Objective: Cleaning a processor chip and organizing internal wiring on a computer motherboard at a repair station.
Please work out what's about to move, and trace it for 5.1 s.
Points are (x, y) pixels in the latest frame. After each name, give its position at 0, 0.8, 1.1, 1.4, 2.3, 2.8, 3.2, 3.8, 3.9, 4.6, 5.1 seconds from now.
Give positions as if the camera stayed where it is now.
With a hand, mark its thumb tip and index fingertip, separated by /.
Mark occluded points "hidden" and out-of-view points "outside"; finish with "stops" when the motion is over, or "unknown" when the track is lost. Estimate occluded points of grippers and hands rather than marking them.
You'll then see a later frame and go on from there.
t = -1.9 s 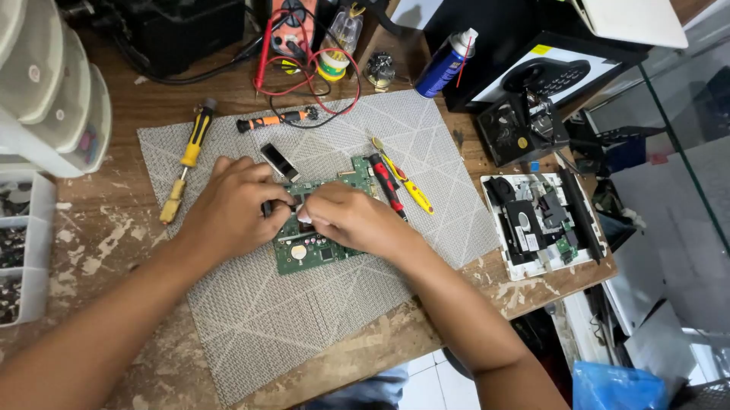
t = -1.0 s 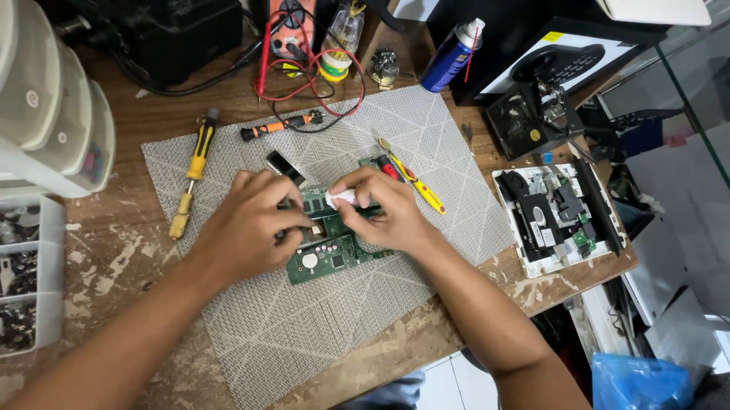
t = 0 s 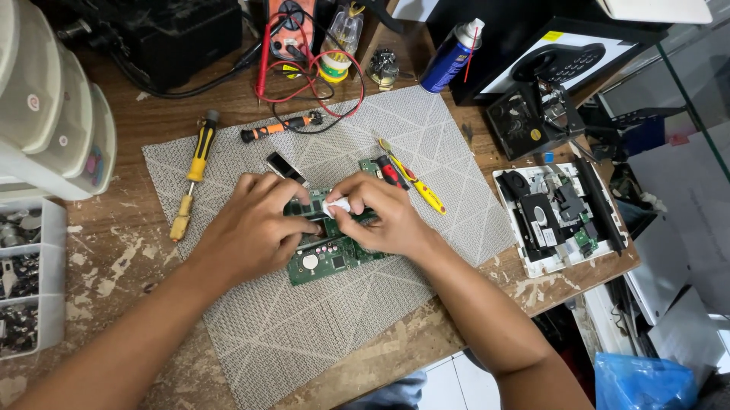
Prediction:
crumpled white tissue: (336, 206) (333, 211) (333, 211) (331, 215) (325, 220) (326, 215) (317, 229) (316, 241) (312, 232) (319, 232) (325, 232)
left hand: (297, 229)/(306, 235) (296, 226)/(306, 235) (289, 234)/(307, 238) (283, 234)/(305, 239) (281, 237)/(306, 242) (270, 210)/(294, 222) (299, 218)/(301, 211) (295, 230)/(294, 229) (294, 229)/(294, 230) (288, 229)/(288, 231) (287, 226)/(286, 234)
right hand: (330, 209)/(351, 218) (323, 213)/(348, 222) (326, 215)/(349, 224) (322, 217)/(347, 226) (317, 222)/(342, 229) (319, 219)/(345, 229) (319, 232)/(331, 232) (321, 242)/(337, 247) (317, 237)/(334, 240) (324, 235)/(344, 235) (337, 229)/(350, 239)

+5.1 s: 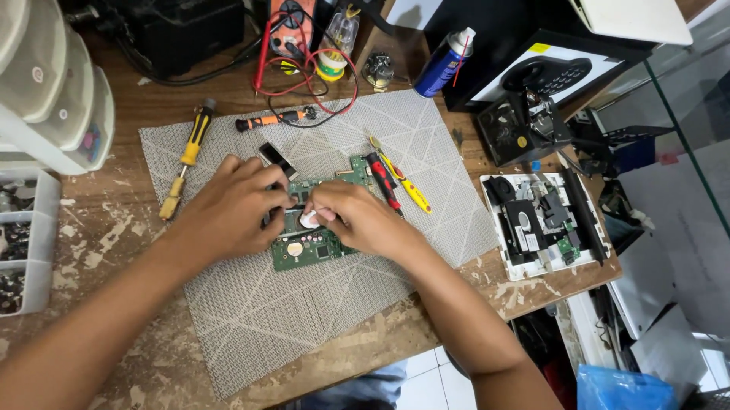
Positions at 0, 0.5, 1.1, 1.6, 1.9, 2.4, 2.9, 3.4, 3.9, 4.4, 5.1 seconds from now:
crumpled white tissue: (309, 219) (297, 218) (302, 219) (324, 213) (298, 221) (294, 220) (308, 214) (306, 219) (307, 217) (290, 223) (290, 215)
right hand: (322, 218)/(333, 226) (320, 217)/(324, 230) (318, 217)/(324, 226) (322, 215)/(347, 221) (300, 228)/(324, 230) (298, 223)/(322, 230) (311, 219)/(329, 224) (315, 225)/(325, 228) (315, 222)/(328, 228) (302, 227)/(313, 234) (301, 220)/(309, 227)

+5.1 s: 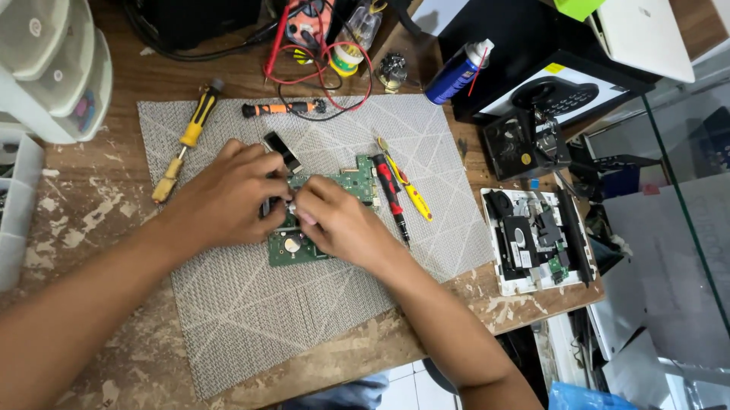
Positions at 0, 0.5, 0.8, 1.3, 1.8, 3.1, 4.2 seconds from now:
crumpled white tissue: (293, 210) (302, 218) (309, 222) (337, 189) (337, 191) (342, 174) (341, 175)
left hand: (279, 207)/(275, 208) (277, 207)/(279, 208) (277, 207)/(281, 206) (284, 206)/(291, 206) (279, 219)/(277, 224) (284, 212)/(287, 219) (283, 220)/(282, 224)
right hand: (304, 215)/(312, 223) (313, 225)/(325, 228) (320, 224)/(333, 231) (339, 193)/(348, 203) (339, 194)/(347, 203) (339, 177)/(354, 180) (341, 174)/(346, 173)

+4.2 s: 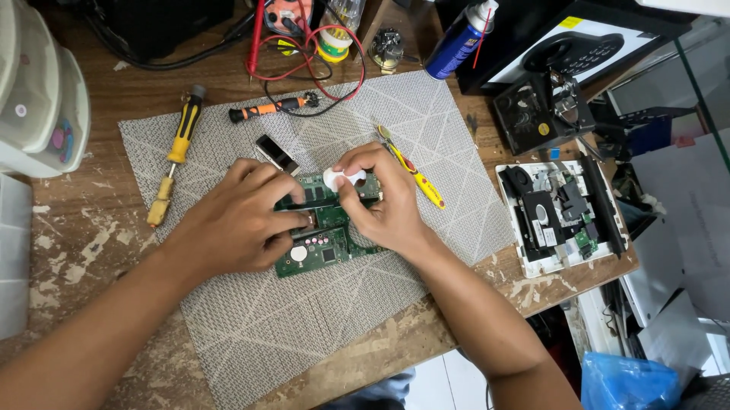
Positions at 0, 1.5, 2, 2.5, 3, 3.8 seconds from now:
crumpled white tissue: (340, 178) (304, 227) (313, 225) (332, 185) (338, 206) hidden
left hand: (287, 228)/(286, 232) (272, 206)/(272, 223) (271, 207)/(272, 224) (278, 208)/(281, 220) (284, 214)/(285, 227) (273, 207)/(283, 217)
right hand: (340, 175)/(344, 175) (305, 231)/(319, 231) (314, 230)/(334, 230) (333, 189)/(348, 194) (332, 207)/(337, 205) (420, 164)/(421, 163)

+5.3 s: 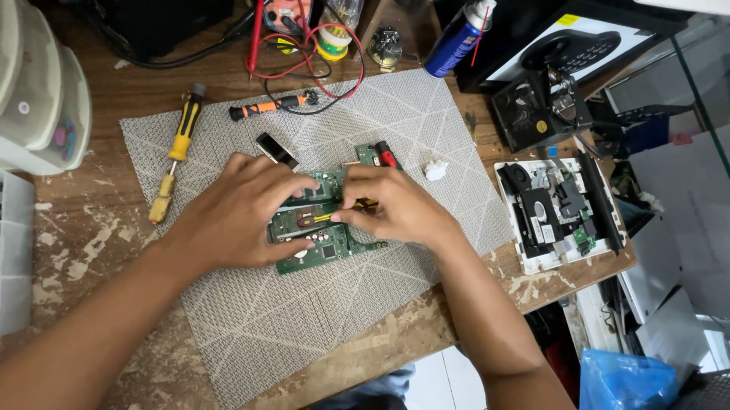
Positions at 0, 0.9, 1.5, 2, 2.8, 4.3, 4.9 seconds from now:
yellow utility knife: (344, 211) (345, 210) (347, 208) (344, 203) (347, 202) (354, 199) (345, 206)
left hand: (307, 249)/(316, 187) (307, 249)/(314, 193) (307, 249)/(312, 195) (307, 250)/(315, 192) (310, 249)/(303, 213) (310, 249)/(316, 200) (309, 248)/(314, 200)
right hand: (334, 216)/(342, 216) (335, 215)/(343, 216) (339, 212)/(345, 213) (339, 206)/(343, 204) (339, 204)/(334, 205) (346, 201)/(344, 199) (331, 209)/(332, 210)

